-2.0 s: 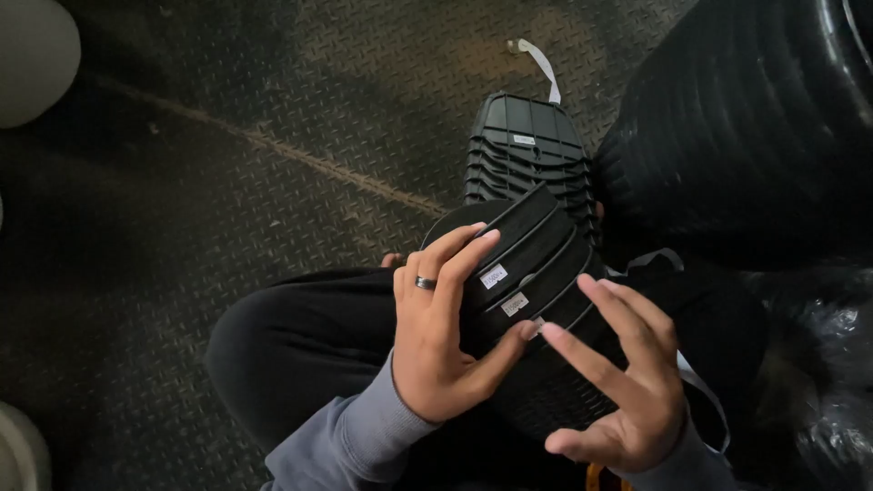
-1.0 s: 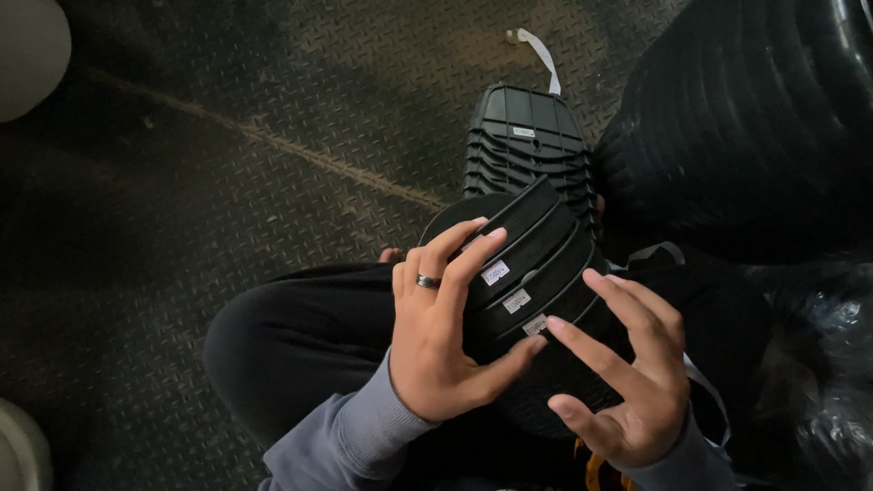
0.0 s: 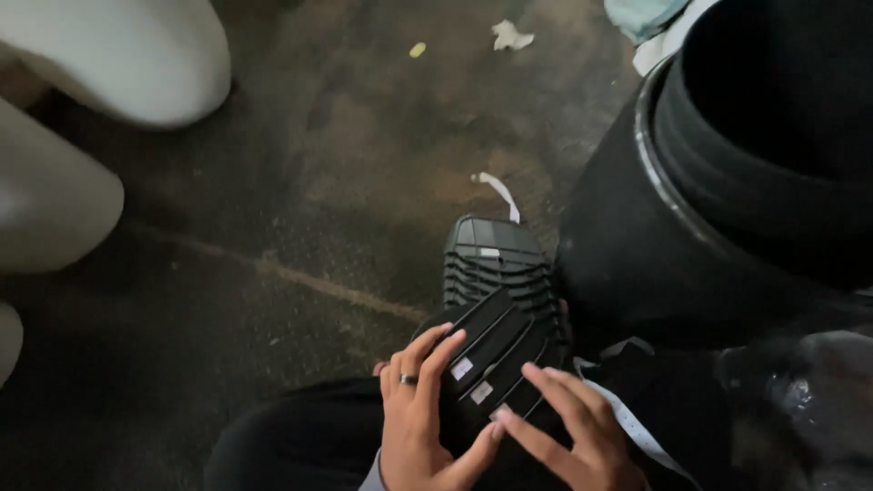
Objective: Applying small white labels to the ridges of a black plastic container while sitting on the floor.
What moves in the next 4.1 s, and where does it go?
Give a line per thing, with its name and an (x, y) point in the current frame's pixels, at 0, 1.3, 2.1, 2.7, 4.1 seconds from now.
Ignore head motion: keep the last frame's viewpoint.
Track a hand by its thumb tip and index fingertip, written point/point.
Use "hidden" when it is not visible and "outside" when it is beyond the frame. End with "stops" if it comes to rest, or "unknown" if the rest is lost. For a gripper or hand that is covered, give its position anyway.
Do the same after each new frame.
left hand: (502, 424)/(462, 335) (506, 453)/(461, 335) (506, 450)/(465, 336) (507, 442)/(465, 340) (503, 413)/(468, 341)
right hand: (518, 452)/(502, 409) (557, 481)/(530, 394) (526, 463)/(509, 401) (542, 468)/(526, 390) (538, 483)/(542, 381)

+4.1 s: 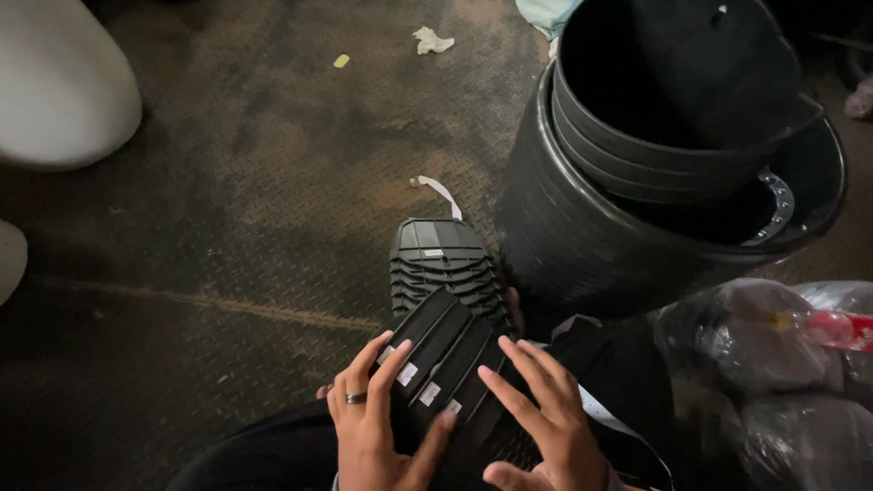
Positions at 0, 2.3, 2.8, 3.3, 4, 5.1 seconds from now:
stack of black woven-pattern wall planters: (453, 389) (461, 364) (479, 372) (471, 371) (457, 387) (467, 382)
right hand: (487, 472)/(483, 372) (488, 440)/(483, 373) (500, 455)/(483, 387) (471, 428)/(462, 401) outside/(477, 412) outside

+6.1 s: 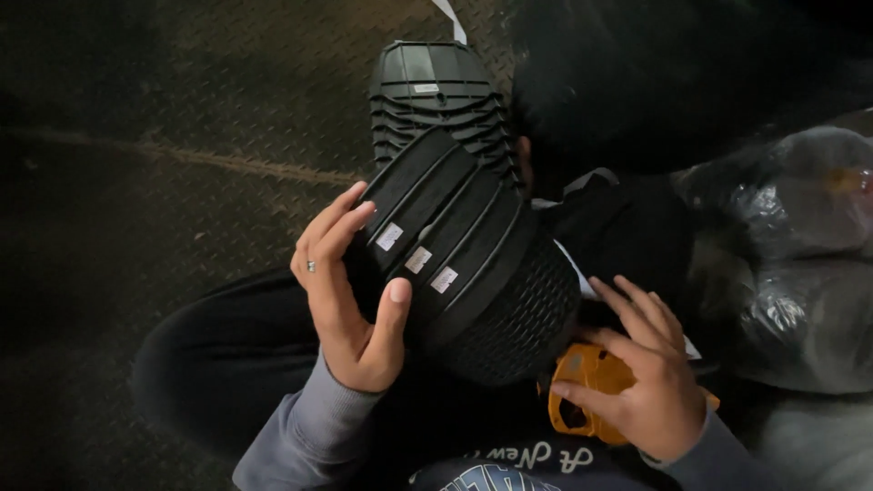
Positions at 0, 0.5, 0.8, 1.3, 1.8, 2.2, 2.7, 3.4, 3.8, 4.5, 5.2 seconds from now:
stack of black woven-pattern wall planters: (464, 256) (452, 258) (419, 270) (398, 269) (398, 270) (398, 264) (402, 263) stops
orange label gun: (600, 396) (578, 408) stops
small white price label: hidden (622, 314) (493, 305) (467, 306) (465, 299) (470, 308) (469, 302) (468, 301) (468, 298) hidden hidden
left hand: (400, 277)/(367, 211) (428, 290)/(374, 214) (436, 312)/(403, 245) (424, 311)/(401, 245) (421, 310)/(401, 244) (425, 313)/(403, 244) (434, 316)/(408, 242) (448, 302)/(406, 235) (452, 298)/(406, 228) (448, 301)/(403, 230) (445, 304)/(400, 230)
right hand: (559, 386)/(572, 336) (643, 335)/(623, 311) (516, 310)/(503, 310) (478, 303)/(470, 306) (474, 288)/(473, 289) (480, 296)/(479, 305) (478, 284)/(479, 295) (477, 285)/(476, 296) (477, 284)/(477, 293) (473, 282)/(474, 288) (474, 288)/(476, 297)

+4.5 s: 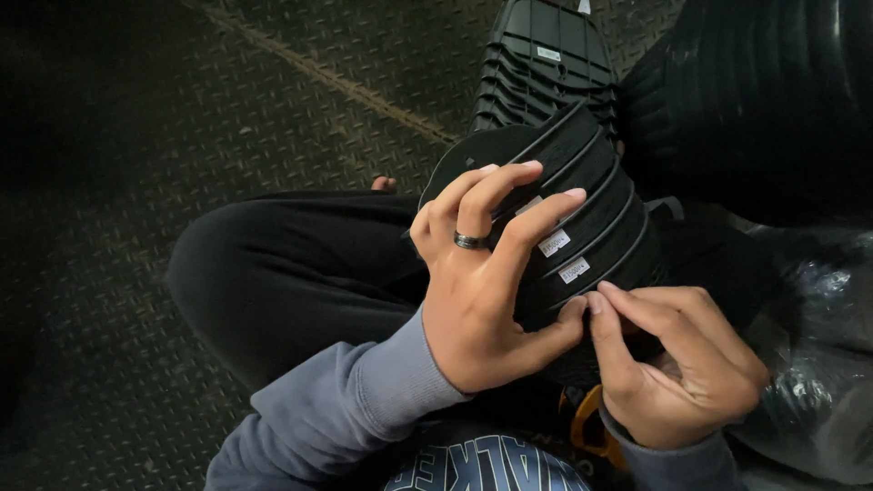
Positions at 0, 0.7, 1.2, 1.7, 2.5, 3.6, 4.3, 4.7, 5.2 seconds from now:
stack of black woven-pattern wall planters: (559, 235) (556, 231) (555, 231) (555, 233) (558, 220) (563, 220) stops
left hand: (582, 294)/(575, 202) (584, 296)/(572, 201) (569, 297)/(574, 200) (566, 305)/(573, 203) (577, 294)/(573, 203) (593, 287)/(575, 198) stops
right hand: (600, 280)/(603, 287) (599, 286)/(601, 297) (592, 277)/(597, 294) (597, 278)/(624, 272) (612, 284)/(658, 267) (616, 283)/(677, 260) stops

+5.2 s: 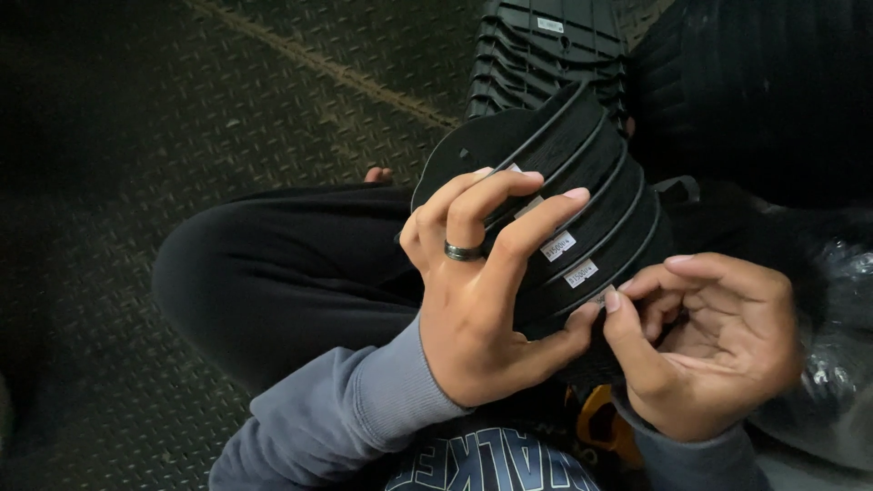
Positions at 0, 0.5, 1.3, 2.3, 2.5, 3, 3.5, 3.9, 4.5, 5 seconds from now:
stack of black woven-pattern wall planters: (562, 221) (543, 230) (542, 228) (569, 236) (566, 234) (569, 256) (554, 267) (558, 266) (550, 251) (612, 249)
small white price label: (603, 296) (601, 300) (606, 304) (612, 318) (616, 320) (603, 326) (589, 331) (598, 318) (648, 286) (687, 261)
left hand: (599, 292)/(573, 201) (565, 304)/(565, 207) (578, 324)/(565, 231) (532, 324)/(475, 206) (520, 332)/(465, 207) (536, 393)/(475, 208) (530, 348)/(492, 190) (475, 206)/(484, 212) (490, 223)/(495, 215) (599, 340)/(509, 194)
right hand: (617, 278)/(681, 265) (620, 273)/(693, 251) (620, 283)/(685, 246) (549, 327)/(683, 229) (504, 354)/(611, 241) (487, 380)/(503, 186) (542, 423)/(604, 312) (546, 436)/(622, 333) (453, 357)/(474, 155) (611, 94)/outside

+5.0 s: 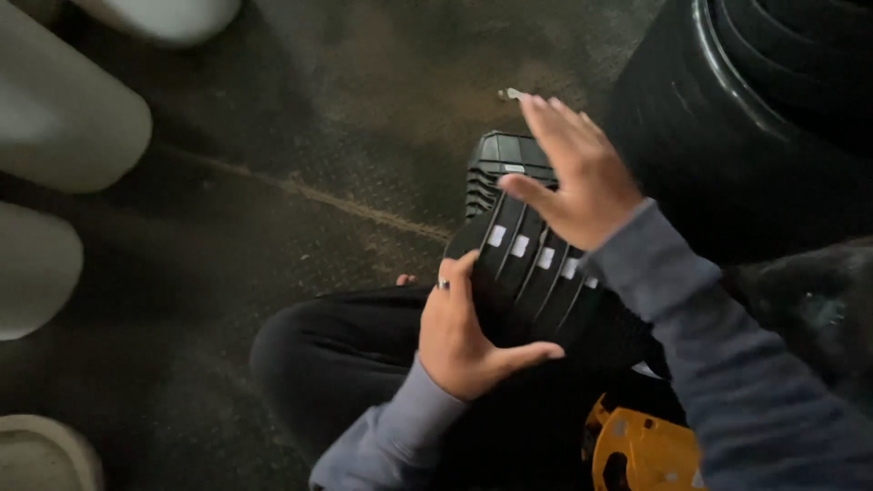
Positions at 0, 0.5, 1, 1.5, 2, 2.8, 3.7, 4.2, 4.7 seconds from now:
stack of black woven-pattern wall planters: (546, 280) (567, 269) (575, 252) (533, 227) (283, 131) (286, 157) (286, 150) (277, 169) (277, 169)
stack of dark ribbed plastic planters: (507, 170) (507, 170) (507, 170) (507, 170) (507, 170) (507, 170) (507, 170) (507, 170) (525, 215)
small white price label: (592, 280) (603, 295) (590, 315) (564, 312) (343, 170) (332, 197) (322, 206) (313, 218) (313, 218)
left hand: (555, 345)/(476, 254) (613, 357)/(505, 265) (591, 335)/(524, 330) (545, 312)/(501, 354) (328, 206)/(300, 145) (310, 209)/(294, 170) (306, 201)/(260, 145) (473, 296)/(455, 217) (481, 250)/(469, 200)
right hand: (507, 192)/(523, 102) (736, 258)/(640, 194) (850, 278)/(717, 225) (752, 263)/(672, 247) (684, 269)/(642, 260) (664, 265)/(636, 258) (667, 280)/(641, 270) (565, 320)/(580, 238) (576, 264)/(581, 225)

